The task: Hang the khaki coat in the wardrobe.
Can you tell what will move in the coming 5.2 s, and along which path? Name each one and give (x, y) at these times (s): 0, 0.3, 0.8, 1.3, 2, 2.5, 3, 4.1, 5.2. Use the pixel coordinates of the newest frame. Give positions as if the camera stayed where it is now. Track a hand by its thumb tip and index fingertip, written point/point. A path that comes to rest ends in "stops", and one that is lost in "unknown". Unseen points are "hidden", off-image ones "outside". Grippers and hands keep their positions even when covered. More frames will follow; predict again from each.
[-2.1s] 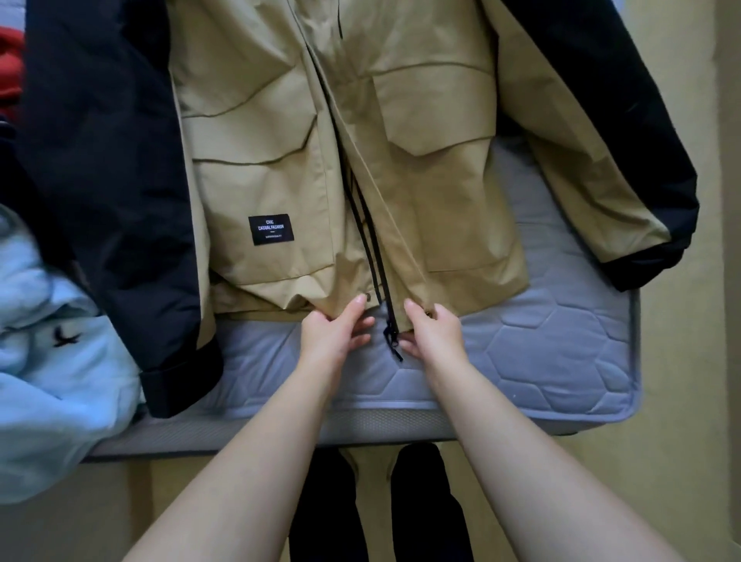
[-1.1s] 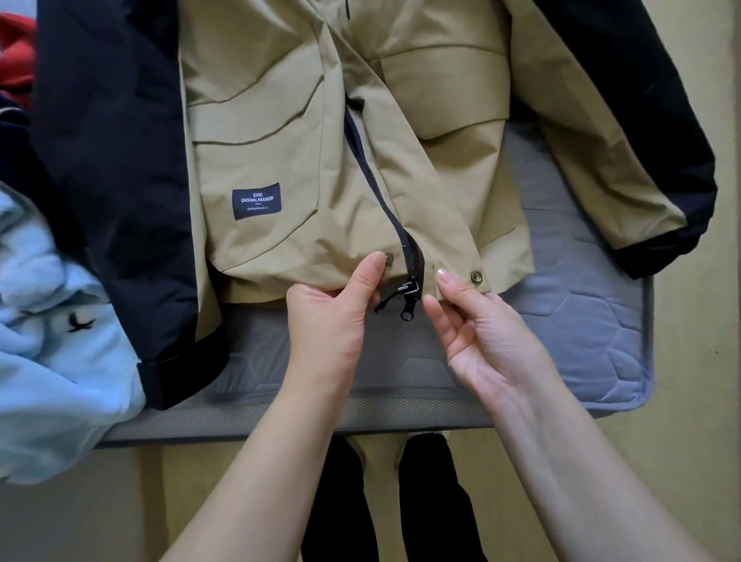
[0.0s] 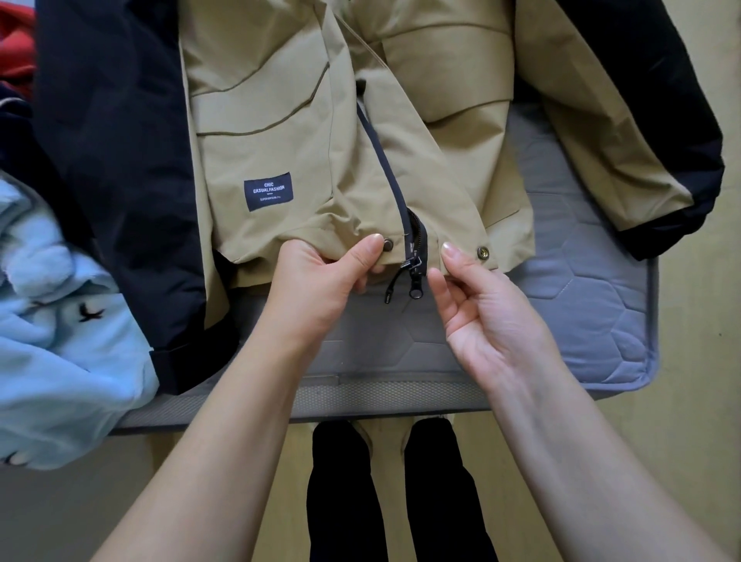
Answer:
khaki and black coat: (370, 122) (369, 119) (373, 122) (372, 114) (365, 111) (356, 103) (342, 104) (312, 112) (315, 69)
left hand: (380, 238)/(378, 258) (393, 241)/(394, 254) (396, 232)/(397, 244) (394, 230)/(391, 248) (396, 232)/(389, 256) (383, 248)/(370, 275) (372, 261)/(355, 292) (323, 322)/(315, 380) (359, 285)/(342, 300)
right hand: (437, 247)/(450, 246) (433, 251)/(446, 248) (426, 269)/(440, 260) (429, 260)/(429, 238) (423, 246)/(431, 223) (425, 260)/(418, 276) (378, 288)/(372, 322) (357, 213)/(358, 244) (349, 174)/(355, 155)

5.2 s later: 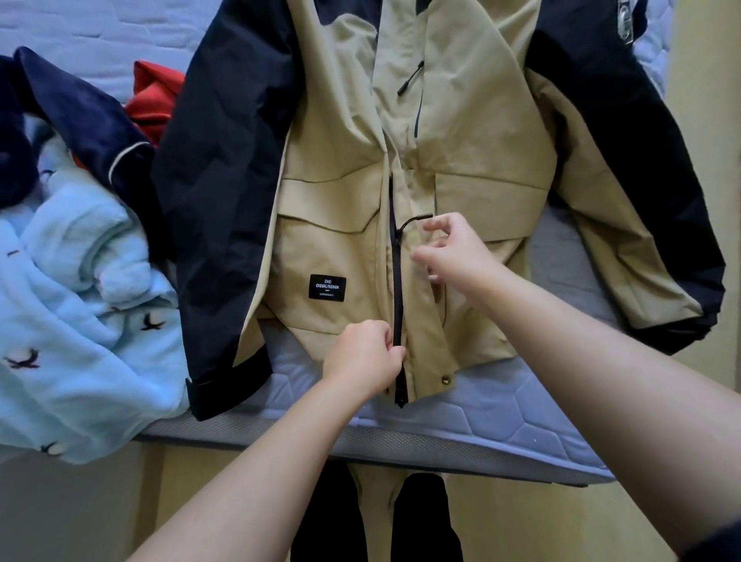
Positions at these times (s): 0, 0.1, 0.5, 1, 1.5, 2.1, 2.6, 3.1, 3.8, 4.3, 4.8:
khaki and black coat: (399, 168) (402, 168) (407, 179) (395, 185) (370, 171) (371, 167) (380, 169) (378, 197) (399, 207) (359, 184) hidden
left hand: (399, 342)/(386, 354) (398, 341)/(383, 353) (416, 276)/(391, 273) (404, 280)/(400, 288) (382, 322)/(372, 330) (401, 216)/(374, 214) (379, 226)/(370, 235) (351, 307)/(349, 307) (456, 155)/(433, 141) outside unknown
right hand: (410, 250)/(416, 235) (413, 252)/(421, 248) (452, 272)/(452, 279) (426, 232)/(412, 214) (439, 167)/(425, 174) (465, 137)/(442, 152) (460, 43)/(434, 70) (504, 25)/(480, 41) (429, 15)/(460, 27) outside unknown

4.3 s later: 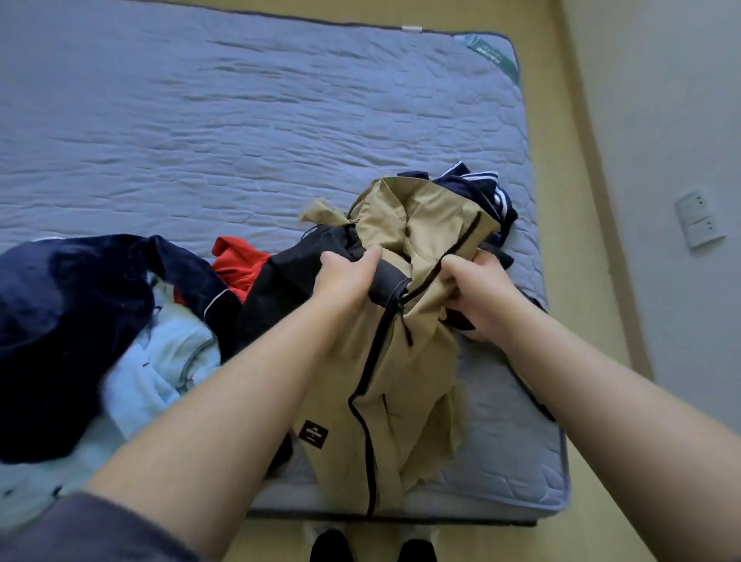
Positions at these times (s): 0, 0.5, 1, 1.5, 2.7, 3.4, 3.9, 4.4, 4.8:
khaki and black coat: (382, 342) (419, 452) hidden hidden hidden hidden hidden hidden hidden
left hand: (379, 244)/(349, 261) (361, 329)/(400, 262) unknown
right hand: (441, 273)/(439, 265) (595, 379)/(535, 314) unknown

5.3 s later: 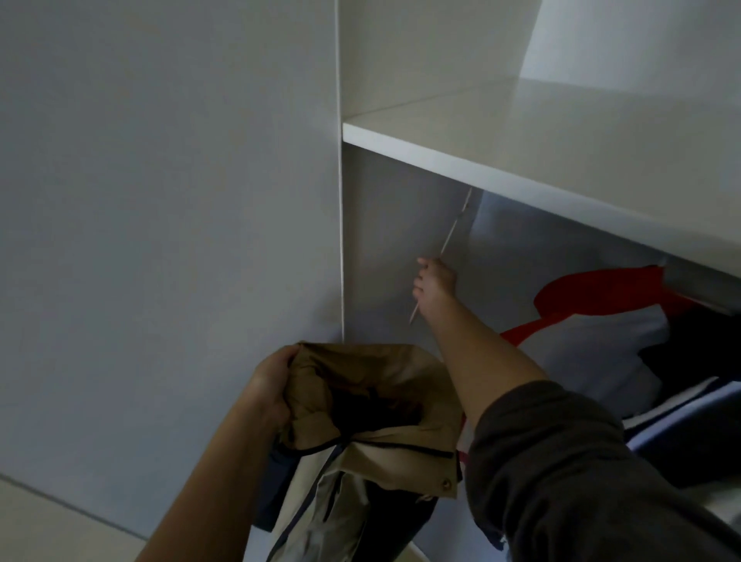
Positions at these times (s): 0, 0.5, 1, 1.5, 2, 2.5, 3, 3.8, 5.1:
khaki and black coat: (359, 446) (323, 500) (289, 542) outside outside outside outside outside outside
pale pink wire hanger: (445, 249) (514, 294) (526, 329) (460, 437) (506, 411) (395, 501) (396, 536) outside outside
left hand: (305, 348)/(320, 362) (304, 370)/(314, 388) (279, 373)/(286, 395) (279, 415)/(281, 445) (279, 445)/(277, 475) (246, 361)/(235, 402) (263, 378)/(217, 395) (275, 440)/(237, 447) (343, 423)/(313, 462)
right hand: (429, 264)/(417, 263) (506, 295)/(501, 300) (495, 351)/(484, 373) (404, 515)/outside outside outside outside outside outside

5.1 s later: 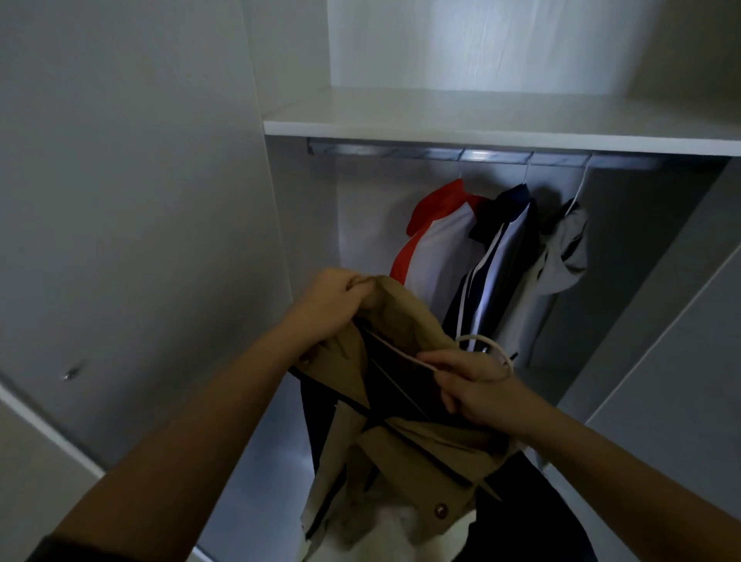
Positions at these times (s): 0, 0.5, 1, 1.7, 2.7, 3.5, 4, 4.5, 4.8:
khaki and black coat: (405, 440) (403, 414) (403, 353) (387, 303) (381, 275) (388, 258) (402, 262) stops
pale pink wire hanger: (434, 371) (426, 338) (390, 286) (359, 249) (376, 215) (392, 189) stops
red and white jacket: (434, 249) (434, 249) (434, 249) (434, 249) (457, 274) (460, 256) (453, 225) stops
left hand: (368, 280)/(364, 306) (335, 290)/(336, 288) (398, 317)/(399, 328) (380, 275)/(382, 276) (382, 230)/(382, 235) (397, 201)/(398, 208) (375, 229)/(383, 223) (387, 254)/(387, 255) (396, 267)/(388, 258)
right hand: (436, 369)/(413, 359) (413, 331)/(404, 337) (370, 274)/(369, 273) (385, 235)/(375, 232) (432, 232)/(430, 225) (430, 216)/(431, 212) (409, 235)/(402, 214) (426, 229)/(406, 204) (408, 228)/(403, 234)

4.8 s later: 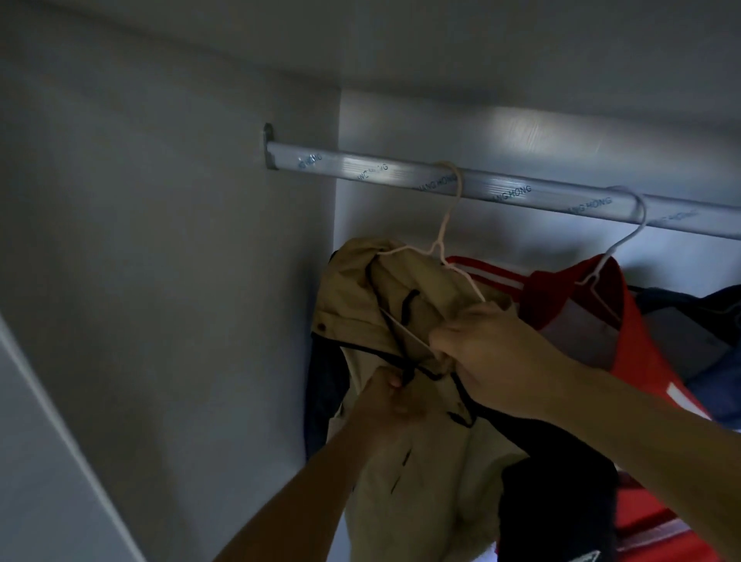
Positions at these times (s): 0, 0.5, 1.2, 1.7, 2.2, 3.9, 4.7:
khaki and black coat: (446, 429) (440, 436) (429, 437) (439, 432) (451, 419) (432, 488) (383, 517)
left hand: (420, 409)/(405, 383) (398, 426)/(384, 462) (387, 401)/(374, 379) (384, 410)/(377, 419) (370, 248)/(383, 266) (417, 281)/(423, 291) (439, 414)/(422, 435)
right hand: (466, 356)/(453, 369) (445, 394)/(431, 392) (358, 338)/(372, 355) (389, 251)/(416, 269) (471, 289)/(464, 307) (458, 378)/(460, 359) outside/(442, 516)

